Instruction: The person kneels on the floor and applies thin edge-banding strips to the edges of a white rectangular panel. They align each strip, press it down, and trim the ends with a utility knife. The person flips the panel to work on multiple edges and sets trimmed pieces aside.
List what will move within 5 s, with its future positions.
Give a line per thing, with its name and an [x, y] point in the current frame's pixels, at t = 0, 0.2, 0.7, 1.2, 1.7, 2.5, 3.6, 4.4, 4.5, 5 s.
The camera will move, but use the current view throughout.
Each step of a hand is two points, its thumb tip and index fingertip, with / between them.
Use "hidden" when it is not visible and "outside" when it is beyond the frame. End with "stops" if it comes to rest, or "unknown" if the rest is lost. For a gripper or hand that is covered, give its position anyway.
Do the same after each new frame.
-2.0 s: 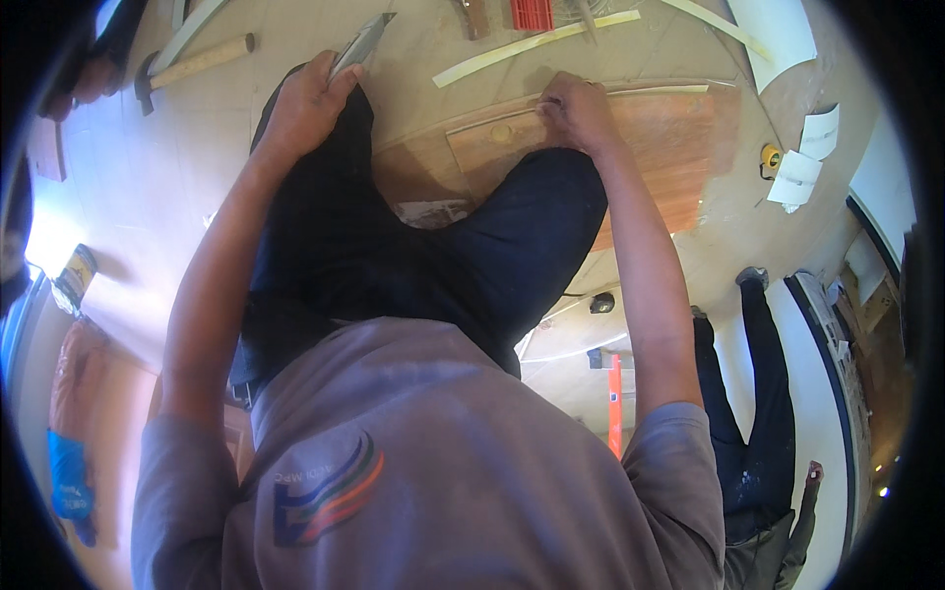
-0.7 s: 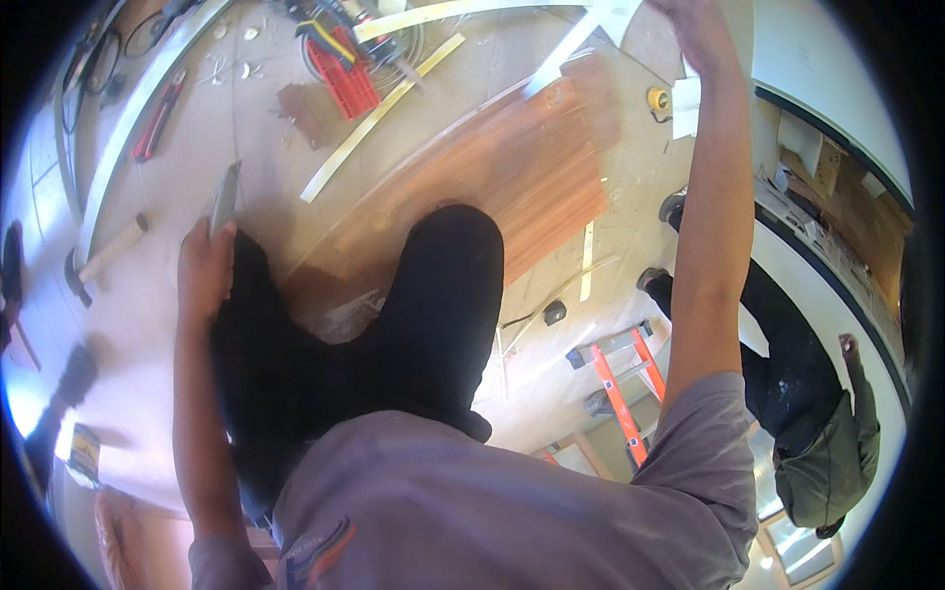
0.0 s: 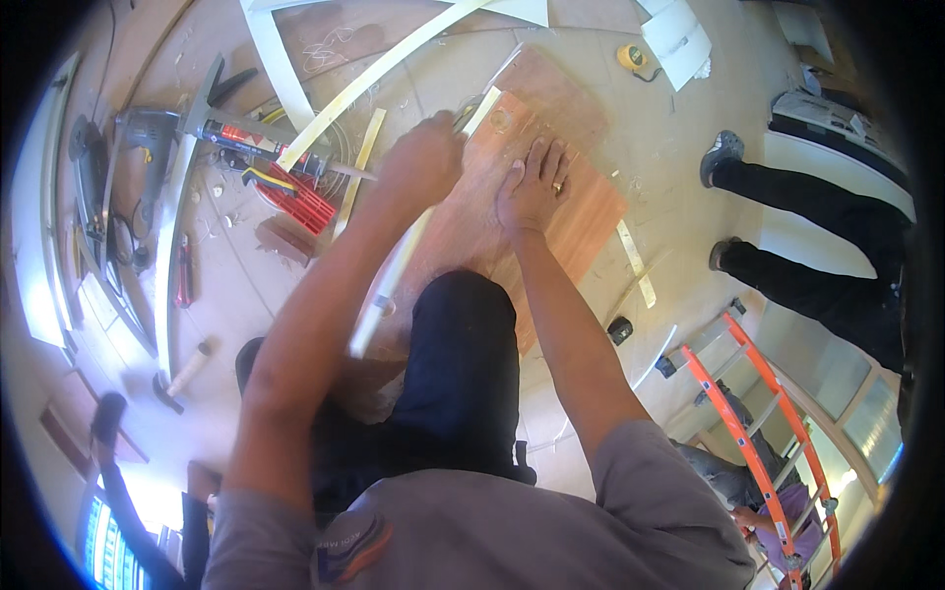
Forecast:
white panel with wood-grain back: [495, 229] [495, 229] [495, 229] [495, 229] [487, 228] [527, 221] [673, 250] [658, 464] [607, 411] [474, 356]
silver utility knife: [464, 117] [478, 103] [486, 91] [346, 197] [376, 201] stops
left hand: [456, 136]/[440, 127] [474, 119]/[457, 113] [476, 115]/[467, 110] [356, 222]/[341, 205] [399, 308]/[375, 275] [392, 302]/[367, 284] [603, 222]/[596, 132] unknown
right hand: [516, 163]/[542, 139] [512, 164]/[537, 140] [506, 162]/[531, 137] [512, 160]/[533, 137] [519, 156]/[540, 135] [524, 308]/[525, 305] [719, 328]/[736, 299] [768, 480]/[773, 427] [740, 445]/[730, 400] [621, 359]/[617, 328]

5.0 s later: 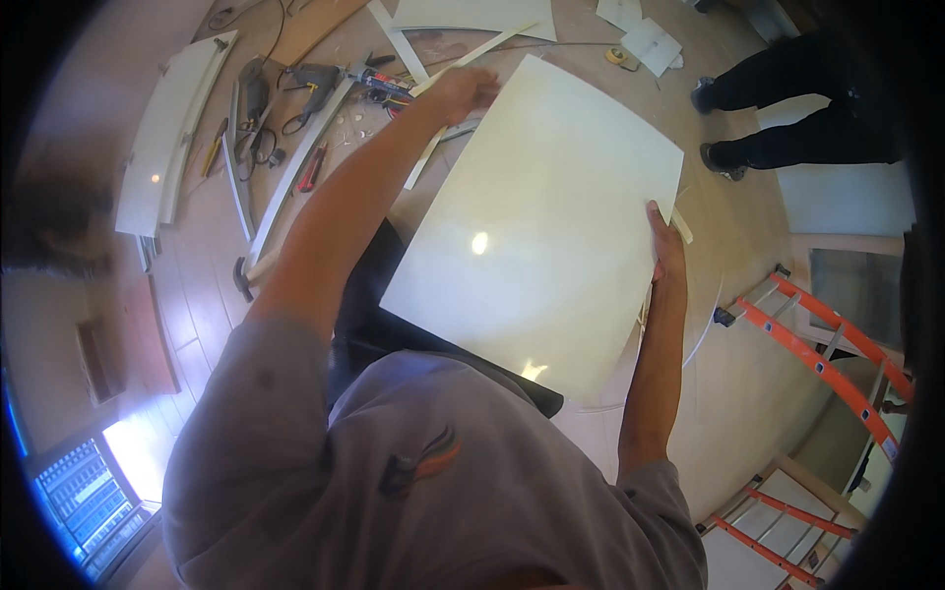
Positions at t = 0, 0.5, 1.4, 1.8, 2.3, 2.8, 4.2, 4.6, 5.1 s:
white panel with wood-grain back: [539, 229] [555, 219] [565, 212] [561, 225] [562, 219] [545, 225] [545, 210] [549, 221] [544, 208]
left hand: [494, 74]/[502, 79] [471, 204]/[467, 163] [486, 157]/[480, 165] [471, 122]/[490, 132] [504, 125]/[487, 96] [510, 77]/[497, 56] [375, 267]/[379, 245] [378, 251]/[379, 230] [378, 237]/[383, 220]
right hand: [653, 203]/[649, 199] [654, 204]/[645, 212] [658, 192]/[657, 204] [657, 193]/[662, 202] [656, 196]/[663, 198] [649, 200]/[659, 202] [615, 284]/[618, 263] [640, 291]/[624, 264] [605, 307]/[617, 280]

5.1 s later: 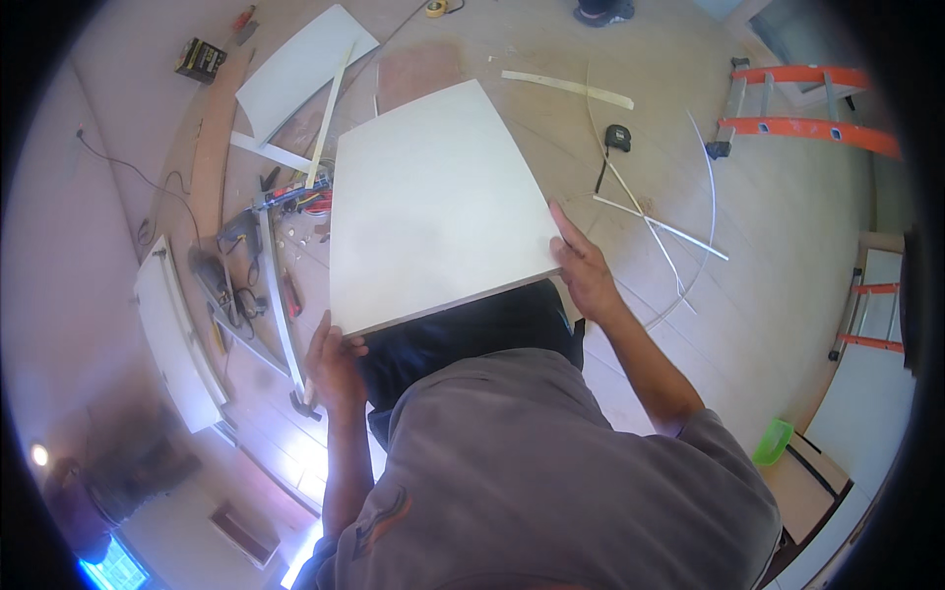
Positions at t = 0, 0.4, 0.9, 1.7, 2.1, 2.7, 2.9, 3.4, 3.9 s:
white panel with wood-grain back: [436, 206] [429, 204] [409, 213] [409, 204] [399, 189] [388, 30] [437, 87] [411, 151] [419, 144]
left hand: [334, 329]/[334, 312] [344, 330]/[339, 312] [373, 322]/[371, 303] [347, 225]/[375, 219] [369, 173]/[369, 156] outside [370, 56]/[389, 23] [370, 147]/[376, 120] [400, 156]/[397, 113]
right hand: [551, 246]/[552, 210] [552, 272]/[556, 248] [463, 319]/[434, 258] [470, 308]/[420, 264] [463, 307]/[421, 268] [424, 31]/outside [489, 61]/[500, 2] [443, 143]/[452, 120] [438, 135]/[422, 103]

